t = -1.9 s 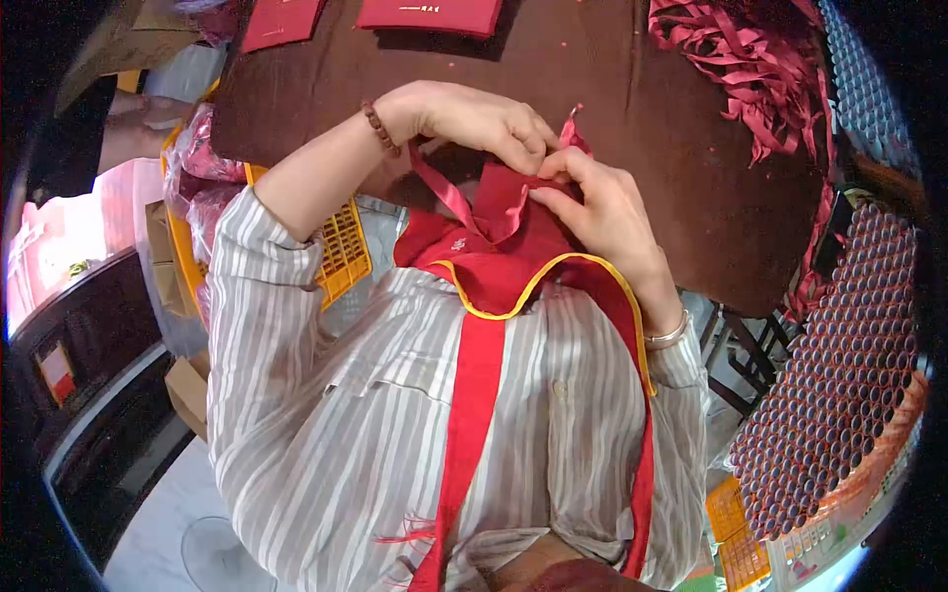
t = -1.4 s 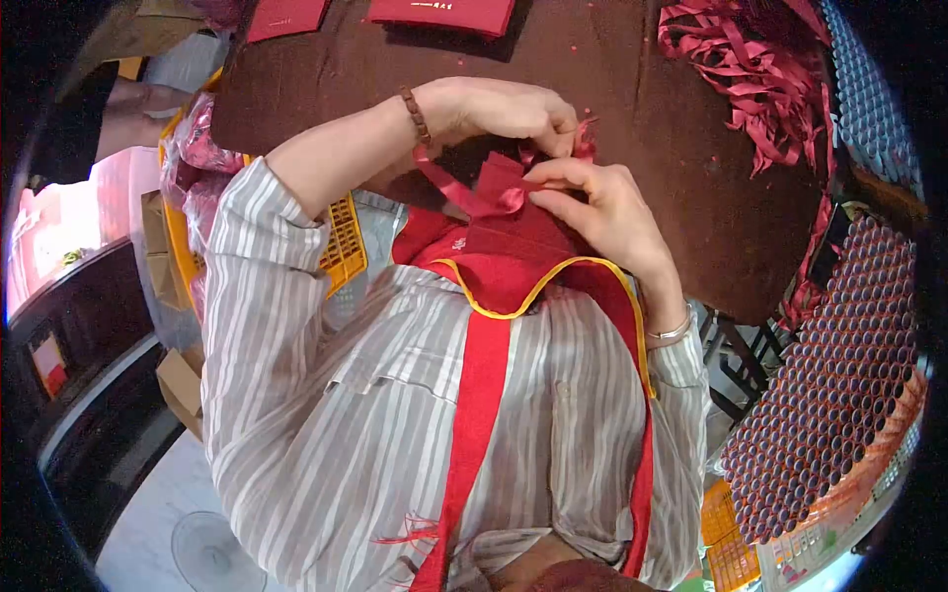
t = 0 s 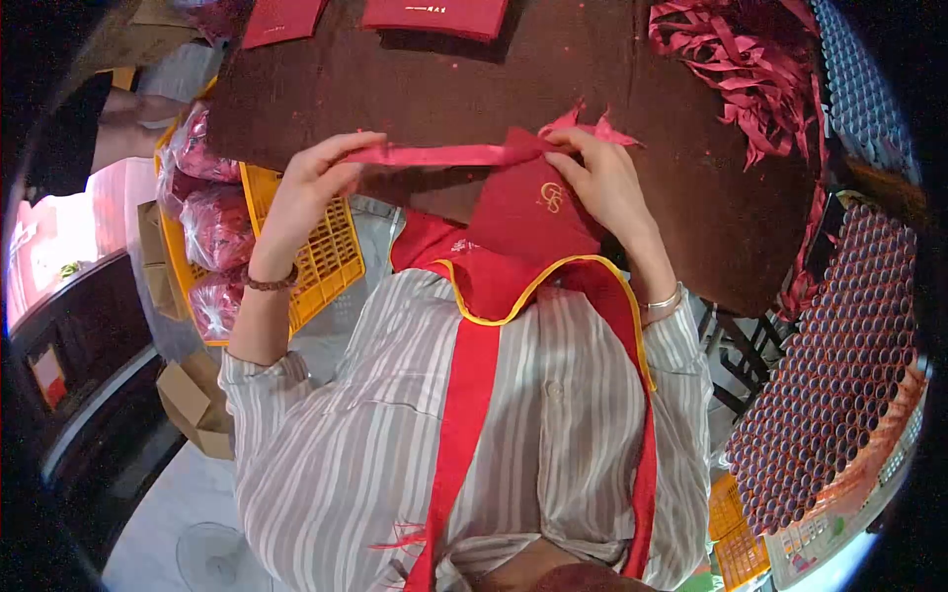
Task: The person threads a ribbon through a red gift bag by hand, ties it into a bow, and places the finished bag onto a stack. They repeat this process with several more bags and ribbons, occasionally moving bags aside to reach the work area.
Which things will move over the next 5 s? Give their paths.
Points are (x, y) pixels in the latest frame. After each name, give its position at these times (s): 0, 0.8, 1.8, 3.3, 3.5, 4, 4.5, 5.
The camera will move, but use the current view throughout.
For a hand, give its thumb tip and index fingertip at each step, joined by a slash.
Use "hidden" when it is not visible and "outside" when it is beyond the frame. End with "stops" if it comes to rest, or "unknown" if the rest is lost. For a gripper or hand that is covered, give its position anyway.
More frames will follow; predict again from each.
red gift bag with gold logo: (533, 200) (524, 202) (535, 209) (551, 217) stops
red satin ribbon: (437, 154) (421, 196) (450, 225) (488, 175) (484, 176) (478, 171) stops
left hand: (359, 167)/(376, 148) (392, 137)/(403, 130) (545, 145)/(553, 151) (572, 194)/(569, 190) (571, 202)/(567, 198) (560, 179)/(556, 176) (561, 201)/(561, 197) (566, 198)/(559, 194)
right hand: (553, 155)/(554, 139) (568, 175)/(565, 141) (588, 166)/(585, 177) (591, 198)/(588, 194) (590, 204)/(589, 195) (584, 203)/(581, 185) (584, 204)/(578, 186) (582, 198)/(574, 190)

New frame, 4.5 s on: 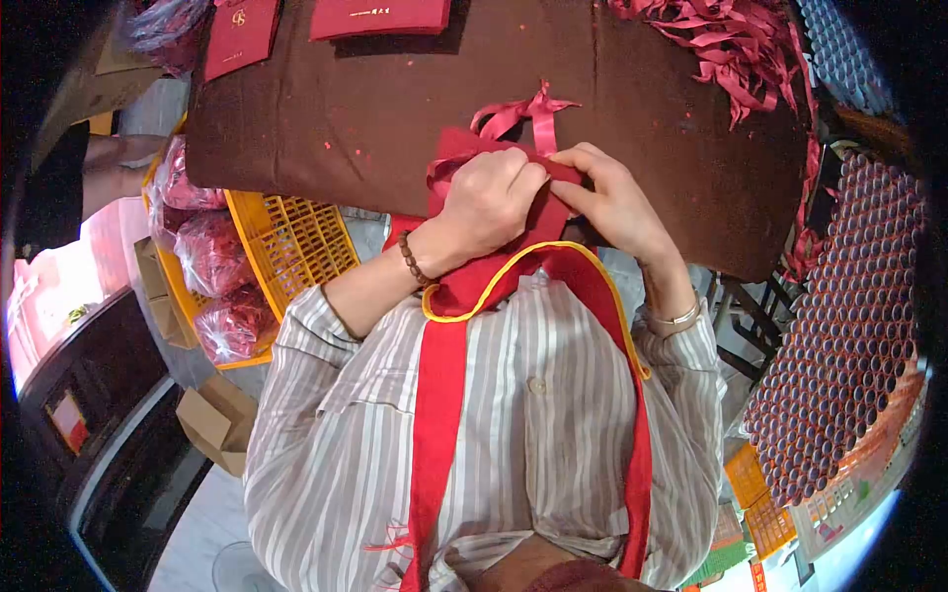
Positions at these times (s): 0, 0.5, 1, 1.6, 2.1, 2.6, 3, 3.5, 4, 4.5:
red gift bag with gold logo: (526, 207) (526, 208) (526, 206) (523, 206) (524, 209) (522, 209) (515, 204) (528, 206) (503, 182) (489, 183)
red satin ribbon: (437, 170) (438, 168) (440, 169) (440, 163) (434, 174) (541, 168) (510, 181) (435, 179) hidden hidden
left hand: (534, 185)/(532, 181) (538, 182)/(530, 178) (538, 169)/(526, 168) (526, 175)/(518, 173) (536, 177)/(524, 177) (529, 166)/(524, 159) (510, 182)/(509, 174) (537, 175)/(529, 169) (542, 173)/(539, 162) (534, 177)/(527, 169)

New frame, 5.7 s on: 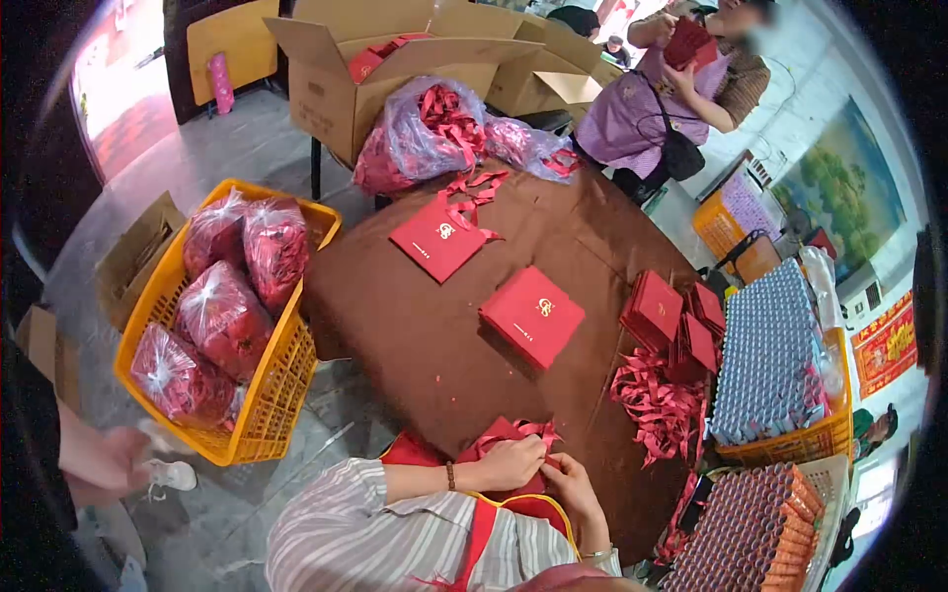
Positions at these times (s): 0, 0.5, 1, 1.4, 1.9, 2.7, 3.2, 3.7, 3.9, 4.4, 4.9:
red gift bag with gold logo: (501, 451) (507, 467) (523, 477) (524, 478) (523, 476) (524, 482) (504, 469) (501, 471) (500, 473) (497, 472) (514, 463)
red satin ribbon: hidden hidden (496, 434) (502, 434) (498, 437) (485, 463) (477, 479) (476, 477) (486, 483) (551, 443) (542, 448)
left hand: (541, 460)/(537, 457) (536, 458)/(533, 457) (546, 457)/(543, 453) (548, 460)/(545, 456) (549, 462)/(549, 457) (544, 467)/(543, 458) (537, 446)/(525, 442) (537, 451)/(527, 449) (551, 429)/(542, 431) (623, 411)/(617, 409) (532, 404)/(520, 418)
right hand: (544, 466)/(539, 461) (544, 470)/(543, 458) (550, 468)/(545, 461) (552, 471)/(551, 465) (549, 472)/(547, 468) (548, 471)/(550, 463) (544, 467)/(551, 457) (543, 468)/(545, 460) (538, 468)/(535, 463) (535, 466)/(533, 462) (559, 461)/(558, 457)

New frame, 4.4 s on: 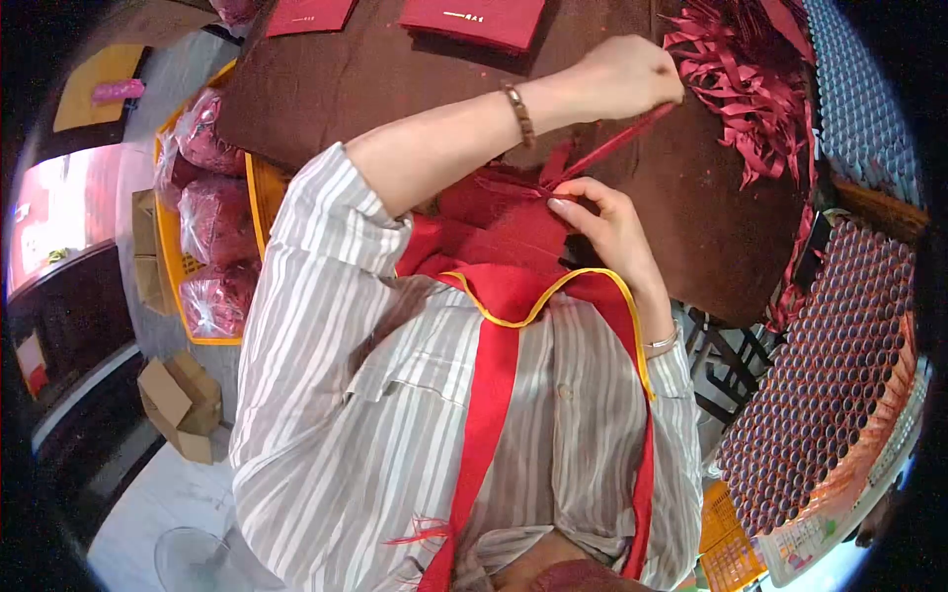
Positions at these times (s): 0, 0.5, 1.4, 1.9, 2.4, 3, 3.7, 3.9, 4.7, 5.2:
red gift bag with gold logo: (508, 225) (531, 205) (555, 156) outside outside stops
red satin ribbon: (585, 160) (571, 171) (601, 123) outside stops
red gift bag with gold logo: (474, 18) (474, 18) (474, 18) (474, 18) outside (607, 16) (635, 174) (629, 173) stops
red gift bag with gold logo: hidden hidden hidden hidden hidden hidden (577, 37) (578, 28) outside outside
red satin ribbon: hidden hidden hidden hidden hidden hidden hidden hidden (694, 60) (667, 57)
left hand: (678, 94)/(669, 91) (515, 110)/(514, 136) (514, 171)/(523, 140) outside (461, 3)/outside (550, 49)/(559, 11) (581, 158)/(595, 135) (594, 103)/(628, 84) (672, 69)/(682, 54) (667, 45)/(676, 43)
right hand: (556, 205)/(553, 198) (596, 189)/(595, 182) (644, 129)/(641, 106) (601, 141)/(593, 132) (567, 102)/(580, 75) (590, 114)/(641, 70) (671, 193)/(718, 172) (647, 162)/(687, 134) (650, 162)/(680, 141) (600, 152)/(616, 121)

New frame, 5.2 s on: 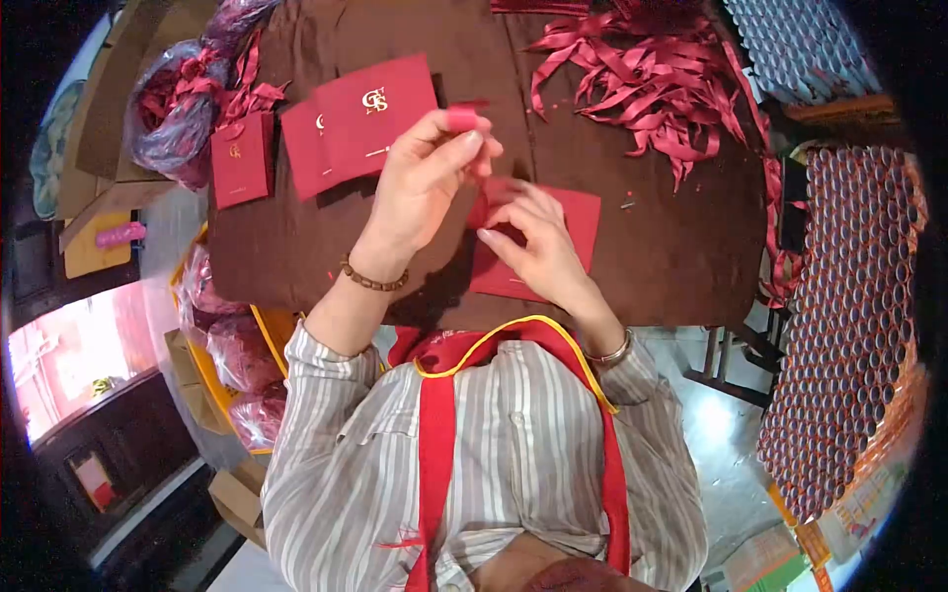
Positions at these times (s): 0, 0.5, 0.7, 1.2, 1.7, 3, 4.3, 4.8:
red gift bag with gold logo: (536, 241) (536, 241) (536, 241) (530, 241) (517, 263) (503, 298) (500, 307) (499, 306)
red satin ribbon: (474, 148) (433, 185) (440, 205) (414, 304) (403, 320) (473, 254) (385, 338) (385, 337)
left hand: (465, 138)/(479, 123) (341, 121)/(341, 121) (335, 142)/(343, 123) (397, 206)/(408, 193) (437, 230)/(449, 229) (470, 259)/(468, 257) (476, 285)/(473, 279) (477, 283)/(486, 252)
right hand: (487, 245)/(489, 209) (463, 243)/(461, 226) (524, 252)/(525, 245) (564, 207)/(561, 195) (547, 216)/(534, 206) (502, 260)/(495, 260) (492, 273)/(480, 267) (497, 269)/(483, 267)

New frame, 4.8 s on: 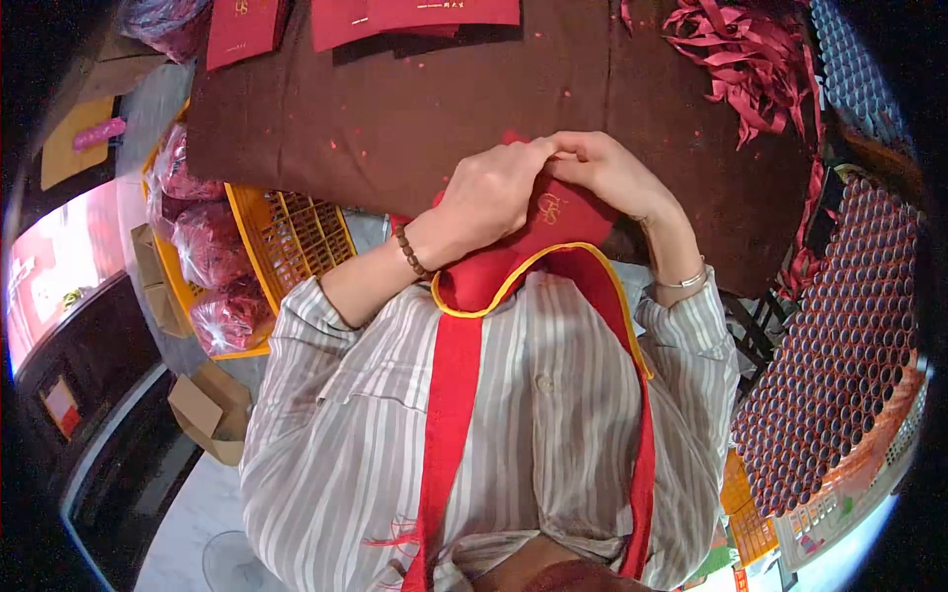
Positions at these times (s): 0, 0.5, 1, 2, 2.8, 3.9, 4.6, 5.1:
red gift bag with gold logo: (536, 212) (532, 218) (530, 220) (505, 225) (527, 208) stops
red satin ribbon: (398, 223) hidden hidden (464, 209) (500, 181) (447, 172) (526, 160) (533, 143)
left hand: (527, 177)/(553, 140) (540, 177)/(552, 155) (537, 168)/(565, 143) (526, 170)/(522, 172) (489, 200)/(483, 143) (314, 165)/(337, 134) (513, 179)/(533, 156) (535, 190)/(543, 181)
right hand: (552, 166)/(532, 161) (551, 168)/(533, 159) (552, 170)/(534, 149) (527, 212)/(510, 187) (549, 172)/(536, 155) (597, 202)/(594, 178) (587, 179)/(575, 182) (595, 163)/(568, 168)

